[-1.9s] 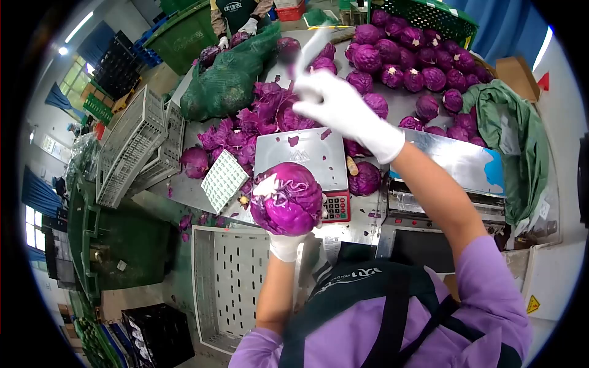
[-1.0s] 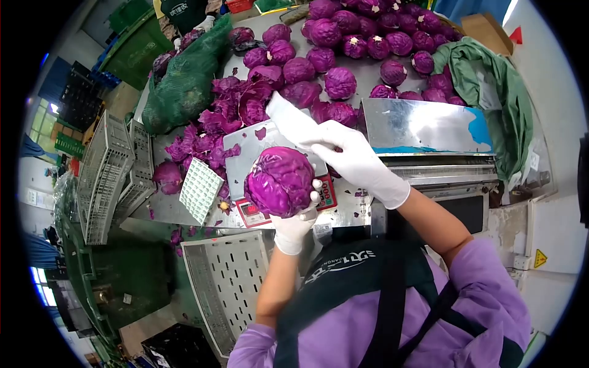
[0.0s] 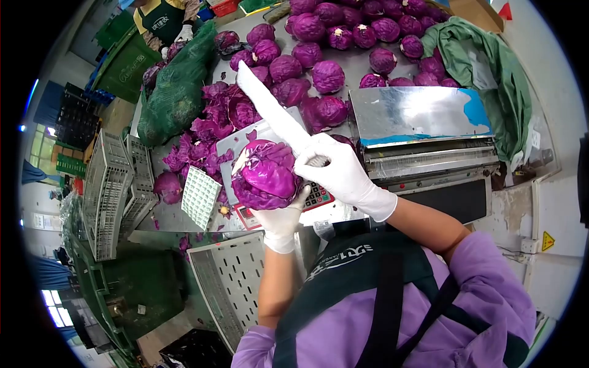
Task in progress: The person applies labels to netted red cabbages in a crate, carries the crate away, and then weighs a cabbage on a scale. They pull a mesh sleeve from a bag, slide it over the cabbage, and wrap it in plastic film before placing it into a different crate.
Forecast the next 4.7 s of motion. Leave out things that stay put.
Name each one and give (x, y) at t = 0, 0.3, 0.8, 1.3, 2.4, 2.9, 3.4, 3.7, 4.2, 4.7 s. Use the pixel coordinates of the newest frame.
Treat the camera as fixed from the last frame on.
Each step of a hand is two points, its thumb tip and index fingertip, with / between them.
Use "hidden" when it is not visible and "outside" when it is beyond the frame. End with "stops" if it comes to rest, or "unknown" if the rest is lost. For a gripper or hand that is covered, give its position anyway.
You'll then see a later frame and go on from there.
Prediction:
red cabbage: (266, 175) (267, 175) (266, 177) (262, 181) (259, 184) (250, 184) (245, 190) (238, 189) (249, 185) (246, 185)
white foam mesh sleeve: (272, 109) (282, 113) (275, 121) (264, 129) (252, 124) (232, 95) (232, 112) (274, 43) (257, 115) (270, 127)
left hand: (305, 189)/(269, 164) (277, 190)/(273, 165) (256, 186)/(286, 164) (246, 190)/(274, 166) (253, 190)/(282, 168) (246, 191)/(272, 167) (244, 197)/(272, 169) (237, 196)/(264, 166) (248, 191)/(278, 166) (251, 198)/(268, 173)
right hand: (298, 175)/(301, 164) (299, 175)/(301, 167) (308, 151)/(303, 155) (275, 172)/(288, 159) (291, 158)/(292, 161) (252, 152)/(255, 138) (270, 115)/(268, 113) (264, 101)/(261, 82) (283, 164)/(283, 162) (273, 182)/(285, 174)

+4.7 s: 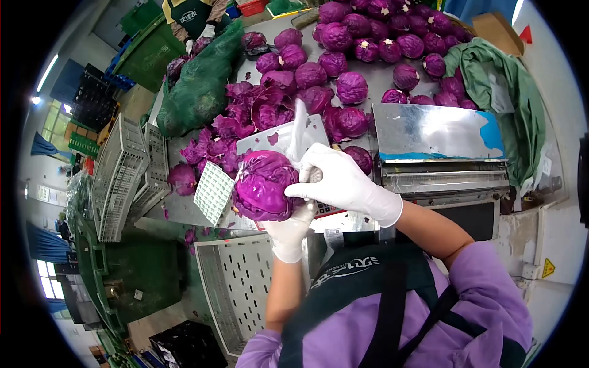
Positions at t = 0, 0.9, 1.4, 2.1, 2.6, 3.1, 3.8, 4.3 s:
red cabbage: (267, 186) (271, 171) (280, 161) (259, 152) (259, 152) (259, 152) (254, 155) (299, 179)
white foam mesh sleeve: (298, 133) (360, 112) (352, 126) (321, 231) (319, 241) (321, 209) (253, 163) (316, 208)
left hand: (271, 200)/(289, 177) (256, 188)/(259, 163) (298, 171)/(250, 154) (308, 159)/(330, 144) (321, 172)/(324, 170) (282, 177)/(302, 179) (232, 164)/(248, 149) (273, 189)/(305, 173)
right hand: (296, 187)/(308, 180) (371, 118)/(371, 104) (381, 110)/(377, 106) (328, 179)/(327, 173) (342, 153)/(341, 160) (336, 175)/(333, 178) (248, 126)/(246, 135) (363, 186)/(352, 195)

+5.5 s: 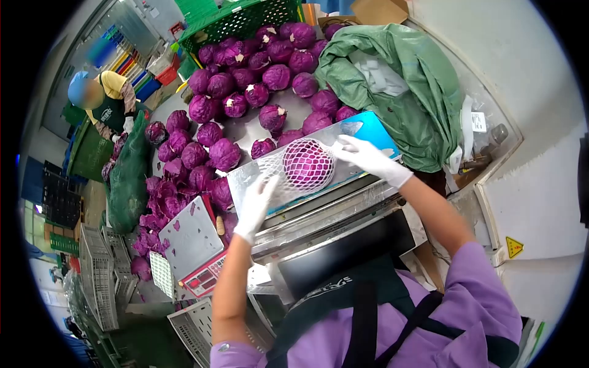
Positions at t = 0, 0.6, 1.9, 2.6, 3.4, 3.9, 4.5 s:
red cabbage: (307, 165) (306, 164) (336, 271) (327, 260) (291, 282) (283, 334) (297, 314)
white foam mesh sleeve: (300, 167) (299, 168) (334, 274) (325, 261) (291, 282) (282, 335) (297, 314)
clear plastic film: hidden (314, 215) (343, 256) (329, 260) (291, 280) (287, 329) (298, 313)
left hand: (275, 180)/(275, 175) (260, 235)/(267, 223) (307, 254)/(331, 269) (265, 280)/(269, 278) (262, 260)/(261, 259) (278, 303)/(290, 292) (257, 299)/(278, 291)
right hand: (339, 156)/(337, 142) (373, 186)/(364, 185) (349, 247)/(347, 274) (373, 225)/(371, 233) (295, 260)/(295, 258) (277, 286)/(285, 282) (255, 298)/(254, 313)

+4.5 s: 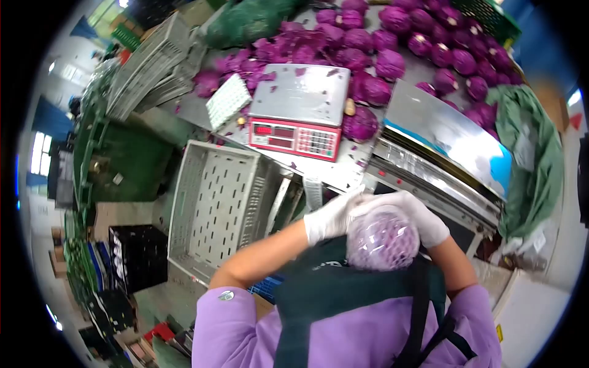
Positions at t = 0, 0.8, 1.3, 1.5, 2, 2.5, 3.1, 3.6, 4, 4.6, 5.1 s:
red cabbage: (382, 239) (199, 170) (207, 160) stops
white foam mesh sleeve: (382, 239) (200, 170) (207, 160) stops
clear plastic film: (382, 239) (200, 170) (207, 160) stops
red cabbage: (389, 64) (389, 64) (389, 64) (389, 64) (389, 64) (392, 67) (434, 78) (411, 123) (398, 125) (376, 133) (362, 100)
left hand: (366, 195)/(385, 205) (204, 167)/(188, 175) (211, 157)/(195, 168) (208, 155)/(191, 166) (335, 47)/(320, 35) (405, 66)/(383, 53) (413, 52)/(437, 69) (388, 103)/(403, 106) (392, 132)/(377, 101) (364, 128)/(367, 116) (355, 95)/(352, 86)
right hand: (393, 192)/(365, 205) (337, 157)/(331, 163) (329, 160)/(324, 166) (328, 160)/(322, 164) (390, 175)/(382, 172) (470, 184)/(466, 178) (468, 117)/(488, 92) (445, 126)/(442, 106) (413, 154)/(425, 114) (485, 106)/(480, 96) (394, 93)/(398, 69)

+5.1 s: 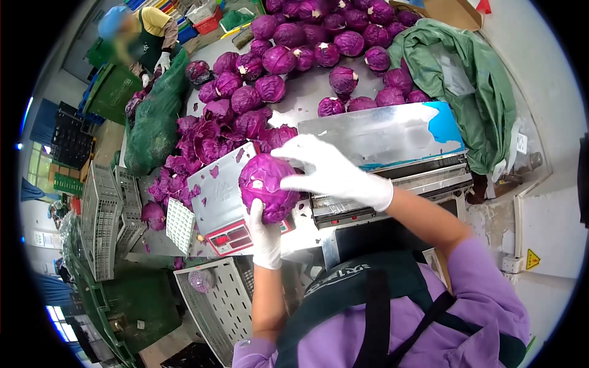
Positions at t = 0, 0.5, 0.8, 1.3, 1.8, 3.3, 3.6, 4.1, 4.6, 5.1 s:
red cabbage: (270, 188) (282, 189) (283, 196) (225, 188) (230, 178) (230, 188) stops
white foam mesh sleeve: hidden hidden hidden hidden hidden (347, 279) (307, 224) (302, 220) (233, 234) (266, 256)
left hand: (257, 201)/(254, 180) (240, 209)/(264, 179) (235, 213)/(266, 180) (217, 193)/(212, 187) (230, 170)/(211, 172) (292, 218)/(305, 191) (249, 247)/(265, 224) (231, 245)/(250, 227) (263, 243)/(272, 224) (212, 241)/(222, 239)
right hand: (285, 183)/(275, 151) (289, 173)/(286, 170) (293, 122)/(280, 133) (335, 143)/(332, 130) (459, 102)/(460, 100) (319, 198)/(319, 199) (313, 206)/(301, 209) (292, 218)/(281, 215) (276, 203)/(272, 218) (305, 250)/(289, 240)

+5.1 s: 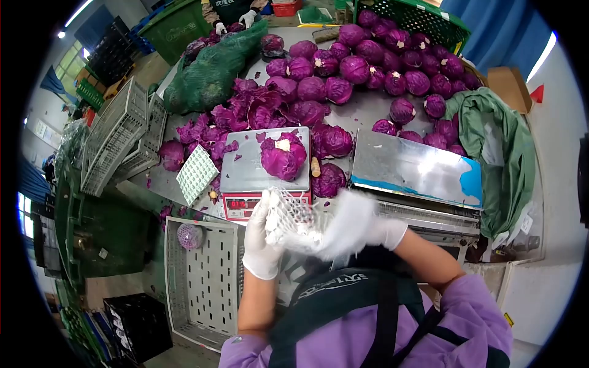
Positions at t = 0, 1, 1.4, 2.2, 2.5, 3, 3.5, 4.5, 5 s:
red cabbage: (283, 156) (273, 169) (306, 202) (437, 168) (449, 175) (452, 162) (452, 162) (443, 244) (414, 270)
white foam mesh sleeve: (313, 225) (258, 185) (317, 223) (440, 169) (449, 175) (454, 163) (454, 163) (447, 242) (418, 271)
clear plastic film: hidden hidden hidden hidden hidden (422, 216) (463, 213) (440, 239) (409, 269)
left hand: (261, 193)/(273, 194) (272, 185)/(280, 171) (293, 191)/(314, 185) (418, 159)/(411, 151) (436, 181)/(426, 165) (362, 201)/(383, 195) (399, 198)/(399, 191) (432, 210)/(418, 237) (369, 270)/(370, 272)
right hand: (335, 238)/(322, 224) (278, 161)/(264, 165) (353, 206)/(333, 207) (471, 168)/(461, 152) (462, 166)/(456, 159) (470, 222)/(462, 210) (508, 224)/(502, 223) (452, 236)/(435, 257) (433, 287)/(429, 281)

